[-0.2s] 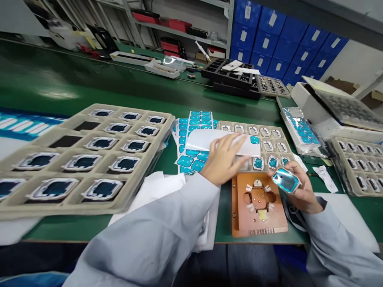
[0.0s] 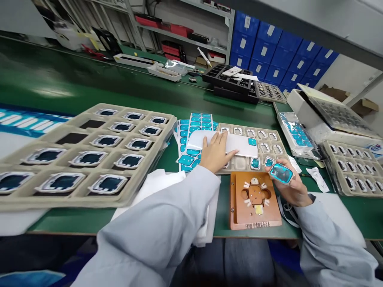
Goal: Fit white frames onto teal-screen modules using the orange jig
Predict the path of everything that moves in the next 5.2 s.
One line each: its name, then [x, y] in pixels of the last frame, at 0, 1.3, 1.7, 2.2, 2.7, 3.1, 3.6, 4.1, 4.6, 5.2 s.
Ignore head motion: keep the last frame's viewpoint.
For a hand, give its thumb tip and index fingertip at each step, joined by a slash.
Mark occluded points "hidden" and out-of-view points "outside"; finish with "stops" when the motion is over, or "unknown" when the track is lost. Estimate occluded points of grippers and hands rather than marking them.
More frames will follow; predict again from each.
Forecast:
white plastic frame: [281, 173] [240, 163] stops
white plastic frame: [223, 160] [223, 160] [223, 160] [223, 160] [223, 160] [221, 163] [262, 176] [263, 181] [254, 189] [253, 192]
white backing sheet: [223, 144] [240, 135] [238, 166] hidden hidden hidden hidden hidden hidden hidden
teal screen piece: [281, 173] [240, 163] stops
teal screen piece: [253, 142] [268, 156] [256, 193] [258, 194] [255, 196] [255, 196] [255, 196] [255, 196] [255, 196] [252, 193]
left hand: [235, 149]/[227, 132] [234, 141]/[234, 133] [207, 194]/[211, 153] unknown
right hand: [288, 182]/[276, 163] [276, 162]/[270, 166] [265, 202]/[253, 201] [266, 185]/[252, 184] [241, 167]/[240, 172] [272, 159]/[266, 160] [262, 190]/[261, 174] [265, 190]/[260, 177] [260, 199]/[258, 192] [258, 203]/[257, 194]

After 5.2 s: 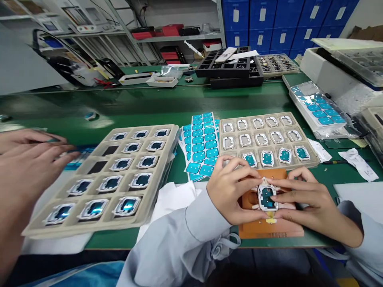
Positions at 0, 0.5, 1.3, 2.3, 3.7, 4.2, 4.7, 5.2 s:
white plastic frame: [267, 197] [267, 196] [279, 199] [231, 161] stops
white plastic frame: [294, 136] [294, 136] [294, 136] [294, 136] [292, 135] [280, 178] [280, 182] [269, 196]
teal screen piece: [267, 198] [267, 197] [279, 199] [231, 162] stops
teal screen piece: hidden hidden hidden hidden hidden [267, 194] [267, 201] [268, 197]
left hand: [274, 219]/[266, 185] [273, 217]/[263, 186] [282, 225]/[281, 179] [218, 163]/[224, 147] [202, 160]/[200, 156] [257, 197]/[276, 202] [271, 233]/[267, 208] [273, 218]/[267, 183]
right hand: [275, 211]/[272, 200] [275, 209]/[272, 202] [289, 221]/[277, 182] [285, 184]/[280, 167] [290, 141]/[290, 139] [286, 179]/[272, 166] [286, 194]/[279, 176] [277, 211]/[274, 199]

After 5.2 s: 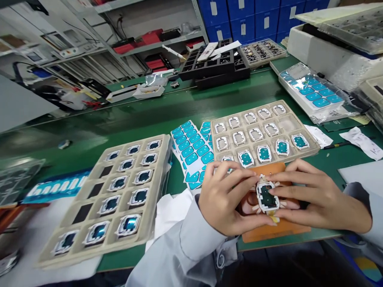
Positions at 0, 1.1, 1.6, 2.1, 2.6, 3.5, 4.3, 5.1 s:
white plastic frame: [267, 195] [301, 170] [301, 173] [259, 200] [255, 201] [242, 195] [245, 183] [218, 148]
teal screen piece: [267, 196] [302, 164] [302, 164] [270, 186] hidden hidden [253, 174] [307, 140]
sheet of teal pieces: [191, 147] [186, 141] [190, 145] stops
left hand: [275, 217]/[263, 182] [210, 152]/[200, 144] [219, 144]/[217, 139] [268, 196]/[266, 181] [264, 217]/[261, 198] [251, 196]/[251, 184] [248, 179]/[248, 175] [217, 151]/[210, 124]
right hand: [278, 210]/[273, 197] [322, 170]/[290, 152] [320, 172]/[291, 150] [280, 193]/[270, 177] [278, 178]/[277, 169] [265, 182]/[261, 184] [263, 181]/[255, 188] [322, 143]/[307, 128]

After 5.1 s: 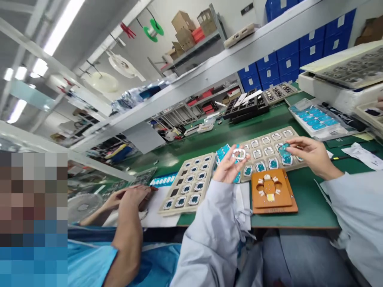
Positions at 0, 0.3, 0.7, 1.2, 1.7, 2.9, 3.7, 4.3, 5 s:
white plastic frame: [239, 154] [154, 244] outside [200, 254] [206, 246] [247, 163] [263, 177] [263, 180] [265, 181]
teal screen piece: [284, 148] [246, 277] hidden hidden hidden hidden hidden hidden hidden
teal screen piece: hidden hidden hidden hidden [235, 162] [266, 185] stops
left hand: [238, 156]/[236, 143] [155, 251]/[149, 222] outside [203, 262]/[204, 238] [209, 253]/[210, 232] [252, 171]/[252, 161] [269, 193]/[267, 170] [268, 196]/[267, 175] [270, 197]/[268, 181]
right hand: [286, 148]/[287, 142] [251, 277]/[247, 283] [229, 272]/[227, 263] [242, 190]/[237, 196] [235, 168]/[237, 165] [275, 188]/[268, 191] [271, 188]/[266, 176] [273, 190]/[267, 182] [273, 192]/[269, 182]

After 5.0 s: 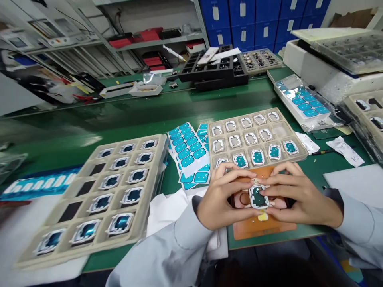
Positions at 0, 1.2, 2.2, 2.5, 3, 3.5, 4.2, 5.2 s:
white plastic frame: [259, 196] [290, 168] [281, 129] stops
white plastic frame: [265, 135] [265, 135] [265, 135] [266, 134] [267, 136] [272, 157] [275, 182] [272, 183]
teal screen piece: [259, 196] [291, 170] hidden hidden hidden [282, 132] stops
teal screen piece: hidden hidden hidden hidden hidden hidden [224, 173] [258, 199]
left hand: [263, 216]/[258, 190] [202, 151]/[189, 143] [205, 159]/[193, 156] [204, 159]/[193, 156] [204, 159]/[192, 154] [206, 159]/[193, 155] [224, 167]/[230, 167] [259, 220]/[260, 204]
right hand: [266, 207]/[262, 195] [307, 177]/[274, 159] [283, 132]/[275, 131] [275, 137]/[267, 136] [271, 139]/[265, 135] [275, 157]/[272, 155] [279, 194]/[285, 187] [280, 192]/[273, 182]

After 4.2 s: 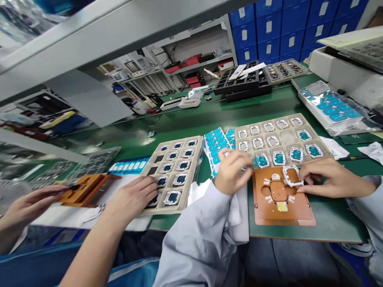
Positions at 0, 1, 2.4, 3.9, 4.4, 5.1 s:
white plastic frame: [292, 175] [289, 174] [276, 185] [302, 174] [301, 174] [305, 151]
teal screen piece: [247, 167] [277, 191] [277, 190] [302, 171] [301, 171] [304, 151]
left hand: [248, 162]/[252, 163] [277, 208]/[278, 196] [278, 207]/[272, 180] [226, 149]/[219, 147] [227, 152]/[219, 152] [273, 192]/[285, 189]
right hand: [297, 189]/[303, 184] [298, 187]/[291, 177] [283, 199]/[282, 189] [316, 177]/[293, 163] [316, 178]/[294, 163] [310, 156]/[300, 142]

